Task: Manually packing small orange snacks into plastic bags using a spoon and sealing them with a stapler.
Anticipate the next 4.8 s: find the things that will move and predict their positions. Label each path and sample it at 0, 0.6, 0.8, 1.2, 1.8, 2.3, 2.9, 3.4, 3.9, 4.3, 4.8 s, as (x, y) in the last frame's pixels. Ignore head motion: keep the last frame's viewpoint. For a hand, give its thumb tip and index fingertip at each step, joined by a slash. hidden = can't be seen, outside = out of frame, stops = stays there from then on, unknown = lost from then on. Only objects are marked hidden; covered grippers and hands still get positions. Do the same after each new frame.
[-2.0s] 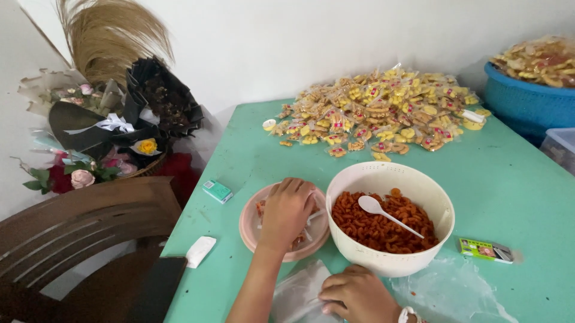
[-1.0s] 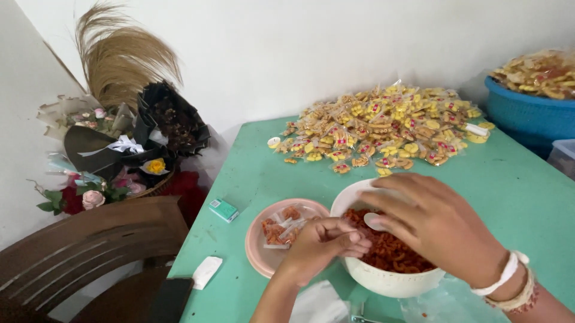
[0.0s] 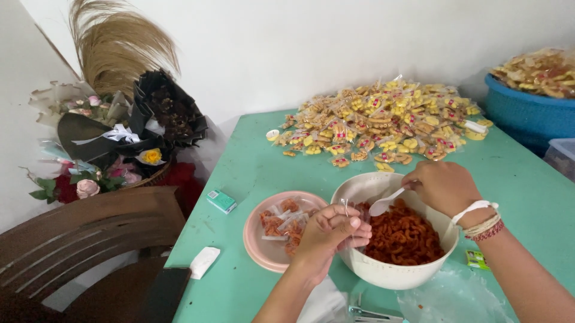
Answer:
white plastic spoon: (390, 199) (385, 205) (384, 204) (391, 175) (394, 187) (386, 198) (391, 192) (382, 206) (379, 208) (381, 209) (391, 174)
left hand: (360, 220)/(361, 215) (359, 220)/(362, 217) (359, 219)/(363, 216) (361, 221)/(361, 218) (364, 224)/(365, 219) (364, 222)/(365, 217) (360, 219)/(359, 207) (360, 220)/(361, 205) (357, 218)/(359, 204) (358, 219)/(359, 206) (357, 218)/(355, 203)
right hand: (412, 183)/(407, 189) (404, 186)/(399, 194) (402, 184)/(398, 191) (420, 161)/(415, 163) (434, 170)/(424, 169) (433, 183)/(416, 179) (417, 175)/(411, 179) (403, 186)/(396, 193) (397, 189)/(393, 193) (398, 190)/(394, 195) (422, 162)/(421, 162)

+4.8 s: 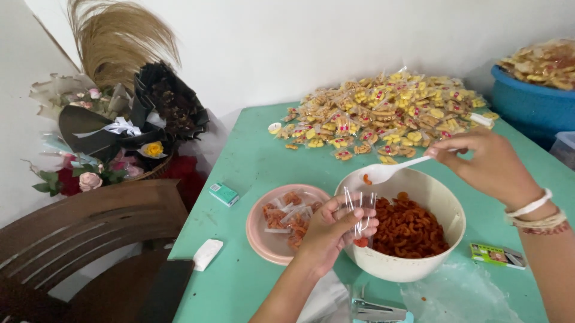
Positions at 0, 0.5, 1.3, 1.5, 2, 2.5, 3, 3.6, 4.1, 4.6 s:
white plastic spoon: (397, 167) (400, 167) (398, 170) (405, 166) (384, 199) (381, 196) (382, 194) (398, 163) (404, 170) (399, 176)
right hand: (428, 155)/(427, 155) (439, 156)/(437, 150) (438, 163)/(437, 152) (444, 155)/(441, 151) (398, 184)/(395, 186) (397, 184)/(392, 184) (399, 181)/(394, 184) (433, 152)/(431, 149) (440, 157)/(435, 154) (440, 163)/(432, 157)

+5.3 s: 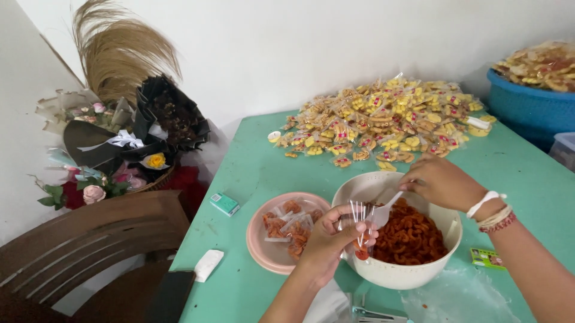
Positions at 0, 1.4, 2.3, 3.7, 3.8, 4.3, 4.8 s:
white plastic spoon: (390, 205) (384, 206) (394, 192) (392, 199) (391, 200) (384, 205) (384, 207)
right hand: (403, 188)/(400, 191) (400, 194)/(396, 194) (411, 178)/(408, 181) (412, 180)/(408, 188) (412, 181)/(407, 188) (400, 190)/(396, 195) (398, 190)/(396, 193)

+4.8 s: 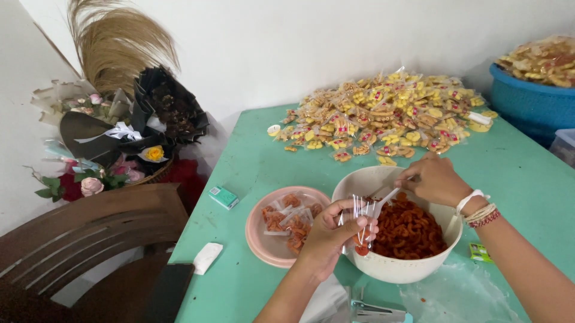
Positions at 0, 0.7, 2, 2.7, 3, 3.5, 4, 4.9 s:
white plastic spoon: (384, 201) (388, 173) (388, 172) (385, 185) (387, 188) (390, 192) (387, 191) (381, 189)
left hand: (366, 218)/(364, 204) (363, 216)/(365, 204) (357, 212)/(363, 199) (360, 215)/(361, 192) stops
right hand: (398, 184)/(396, 187) (411, 159)/(409, 159) (436, 158)/(429, 147) (402, 176)/(399, 173) (401, 175)/(399, 176) (405, 176)/(403, 179) (402, 177)/(401, 178) (397, 176)/(394, 175)

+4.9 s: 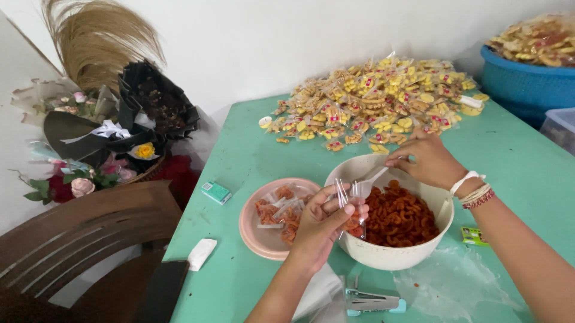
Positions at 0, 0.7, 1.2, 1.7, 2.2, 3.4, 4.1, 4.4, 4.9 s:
white plastic spoon: (374, 179) (372, 180) (371, 184) (371, 191) (369, 187) (389, 153) (384, 160) (381, 164) (396, 156)
left hand: (351, 207)/(349, 186) (352, 209)/(350, 186) (353, 209)/(350, 186) (351, 208)/(349, 186) (352, 208)/(350, 186) (351, 207)/(351, 188) (354, 209)/(354, 190) (352, 210)/(352, 191) (352, 210)/(347, 203)
right hand: (389, 165)/(386, 164) (391, 166)/(385, 166) (389, 173)/(382, 173) (388, 177)/(381, 177) (383, 176)/(381, 179) (425, 137)/(428, 145) (423, 151)/(419, 141) (423, 154)/(417, 142) (432, 137)/(424, 134)

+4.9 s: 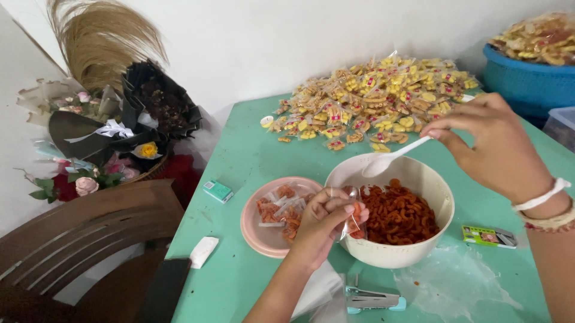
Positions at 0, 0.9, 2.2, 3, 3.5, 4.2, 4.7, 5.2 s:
white plastic spoon: (396, 154) (383, 185) (383, 186) (384, 170) (393, 140) (390, 151) (384, 156) (389, 172)
small clear plastic bag: (354, 214) (352, 219) (347, 213) (349, 208) (355, 203) (360, 203) stops
left hand: (352, 208)/(348, 201) (356, 213)/(353, 192) (347, 203)/(353, 183) (331, 191)/(351, 184) (336, 192)/(351, 176) (339, 194)/(353, 177) (340, 196)/(351, 178) (347, 202)/(357, 186)
right hand: (433, 135)/(425, 132) (397, 164)/(395, 169) (399, 165)/(394, 171) (404, 148)/(403, 157) (428, 121)/(427, 130) (429, 136)/(427, 133) (429, 140)/(424, 134) (409, 152)/(407, 157)

